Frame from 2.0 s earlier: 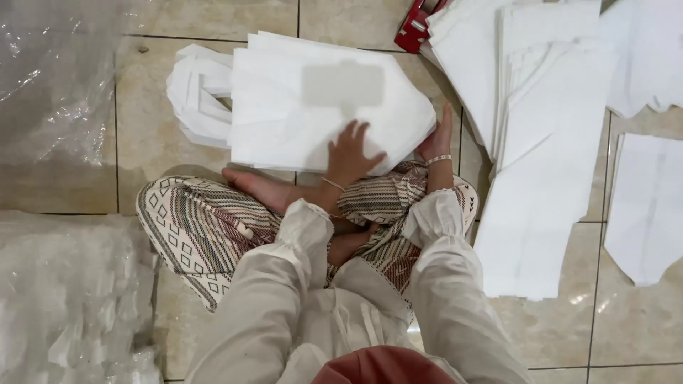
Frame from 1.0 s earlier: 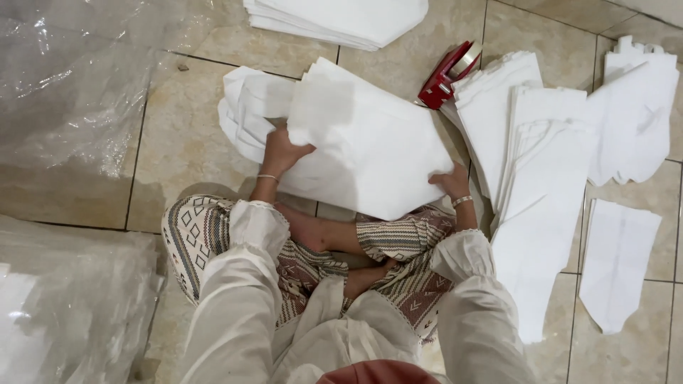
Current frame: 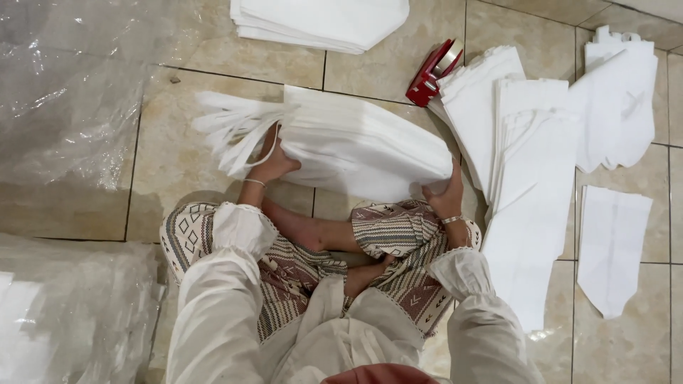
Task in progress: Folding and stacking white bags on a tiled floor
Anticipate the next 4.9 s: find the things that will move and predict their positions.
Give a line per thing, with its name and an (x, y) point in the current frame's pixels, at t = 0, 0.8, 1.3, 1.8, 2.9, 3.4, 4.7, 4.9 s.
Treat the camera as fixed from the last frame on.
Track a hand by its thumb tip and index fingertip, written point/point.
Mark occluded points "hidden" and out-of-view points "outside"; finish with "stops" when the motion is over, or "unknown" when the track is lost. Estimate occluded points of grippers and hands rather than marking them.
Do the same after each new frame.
stack of white bags with handles: (363, 144) (346, 145) (352, 145) (350, 151) (346, 155) (350, 149) stops
left hand: (313, 156)/(295, 119) (287, 140)/(275, 121) (285, 175)/(269, 164) (321, 178)/(321, 165) (330, 176)/(324, 159) (287, 180)/(276, 166) (324, 169)/(288, 158) (307, 183)/(282, 172)
right hand: (424, 183)/(447, 155) (410, 162)/(430, 142) (313, 207)/(316, 162) (334, 171)/(348, 158) (315, 203)/(334, 163) (351, 166)/(349, 164) (355, 173)/(354, 163) (354, 173)/(352, 165)

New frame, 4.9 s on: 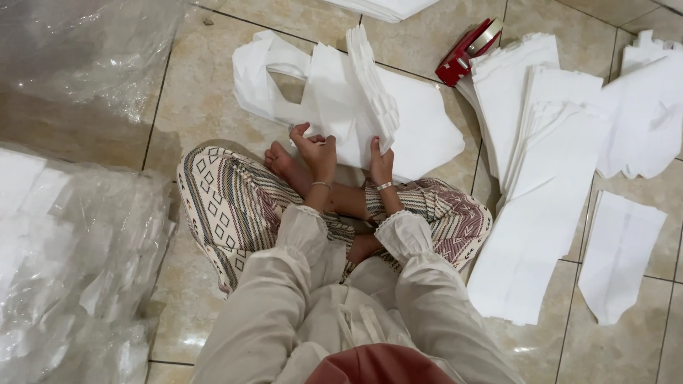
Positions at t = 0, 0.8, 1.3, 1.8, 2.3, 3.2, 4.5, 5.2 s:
left hand: (328, 141)/(305, 126) (311, 121)/(311, 127) (315, 106)/(291, 87) (327, 117)/(314, 96) (298, 124)/(284, 114) (350, 114)/(343, 99) (306, 126)/(319, 101) (326, 124)/(332, 96)
right hand: (377, 137)/(375, 131) (397, 133)/(397, 131) (397, 133)/(396, 131) (382, 139)/(384, 140) (378, 129)/(382, 126) (337, 149)/(369, 119) (407, 126)/(411, 128) (406, 127)/(411, 127)

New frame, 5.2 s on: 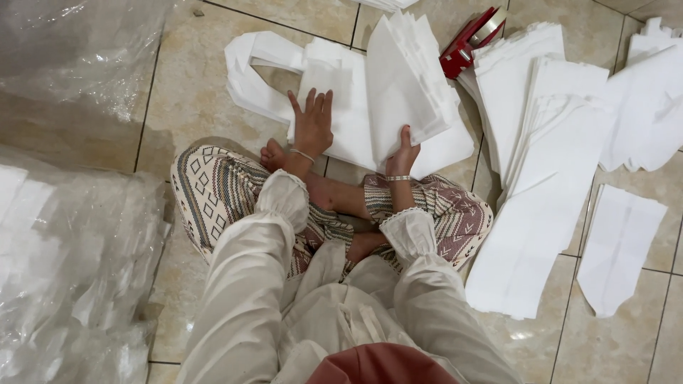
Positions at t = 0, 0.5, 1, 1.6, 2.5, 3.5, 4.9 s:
left hand: (324, 124)/(330, 94) (352, 132)/(347, 119) (291, 108)/(285, 95) (326, 101)/(318, 103) (328, 129)/(326, 116) (312, 102)/(303, 103) (329, 122)/(324, 106)
right hand: (407, 125)/(412, 125) (376, 132)/(378, 124) (355, 148)/(350, 118) (326, 159)/(351, 115) (400, 122)/(406, 112) (329, 158)/(344, 117) (393, 123)/(402, 114)

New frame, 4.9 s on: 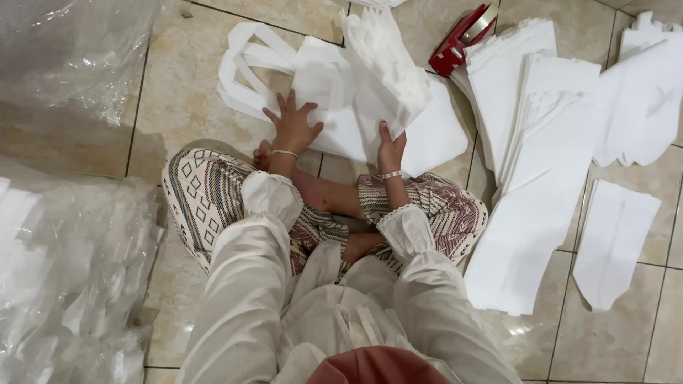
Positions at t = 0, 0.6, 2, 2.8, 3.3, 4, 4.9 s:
left hand: (322, 121)/(316, 106) (307, 122)/(300, 98) (285, 107)/(249, 93) (319, 124)/(319, 109) (293, 86)/(301, 89) (303, 109)/(276, 82) (302, 83)/(304, 102)
right hand: (385, 122)/(395, 112) (374, 125)/(385, 113) (376, 119)/(389, 105) (384, 117)/(393, 104) (328, 153)/(346, 114) (379, 119)/(390, 104) (344, 152)/(344, 119)

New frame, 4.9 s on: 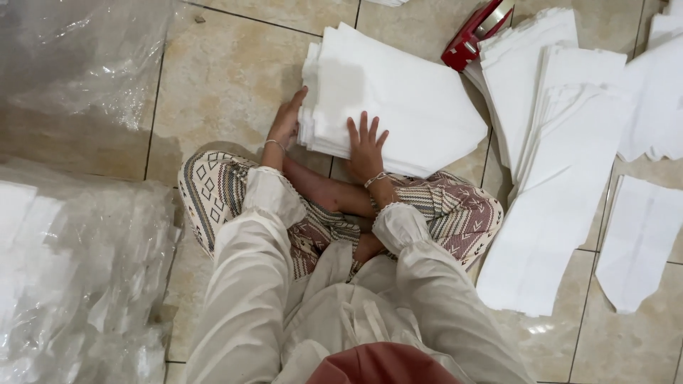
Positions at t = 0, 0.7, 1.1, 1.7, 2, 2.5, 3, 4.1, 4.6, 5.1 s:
stack of white bags with handles: (388, 102) (394, 97) outside outside outside outside outside (373, 97) stops
stack of folded white bags: (388, 2) (388, 2) (388, 2) (388, 2) (388, 2) (388, 2) outside hidden hidden hidden
clear plastic bag: hidden hidden hidden hidden hidden hidden hidden hidden (71, 3) outside
left hand: (306, 84)/(309, 103) (307, 70)/(321, 95) (319, 20)/(284, 14) outside outside outside outside (285, 119)/(271, 117) (143, 71)/(120, 46) (201, 65)/(135, 20)
right hand: (351, 152)/(350, 119) (369, 118)/(381, 97) outside outside (415, 5)/(388, 35) outside/(390, 3) outside (302, 134)/(305, 121) (187, 76)/(181, 57) outside

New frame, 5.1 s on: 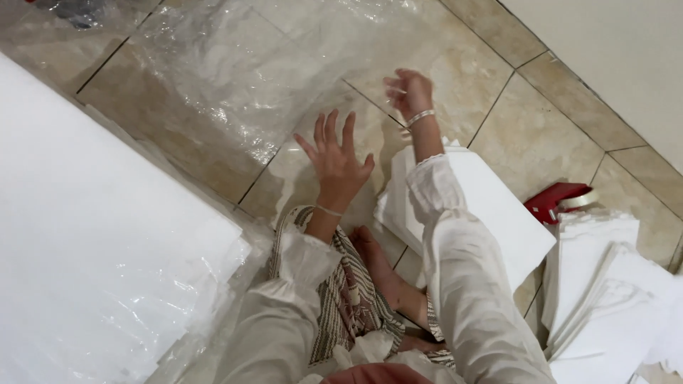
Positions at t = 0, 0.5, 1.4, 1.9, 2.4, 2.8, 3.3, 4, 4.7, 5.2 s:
stack of white bags with handles: (478, 219) (478, 219) (478, 219) (478, 219) (478, 219) (478, 219) (468, 218) (459, 231) (477, 226) (464, 224)
clear plastic bag: (320, 64) (506, 123) (442, 177) (467, 152) (520, 132) (444, 116) (380, 127) (387, 115) (428, 115) (428, 120)
left hand: (369, 157)/(352, 114) (338, 137)/(331, 88) (440, 265)/(447, 209) (449, 156)/(462, 156) (526, 97)/(514, 99) (439, 86)/(459, 79) (415, 149)/(419, 140) (407, 154)/(411, 148) (449, 150)/(452, 146) (436, 158)/(438, 153)
right hand: (400, 75)/(397, 72) (512, 141)/(504, 135) (473, 217)/(479, 215) (489, 208)/(501, 183) (486, 139)/(539, 109) (461, 136)/(473, 131) (467, 188)/(469, 158) (465, 195)/(462, 175) (533, 222)/(544, 197) (506, 201)/(513, 184)

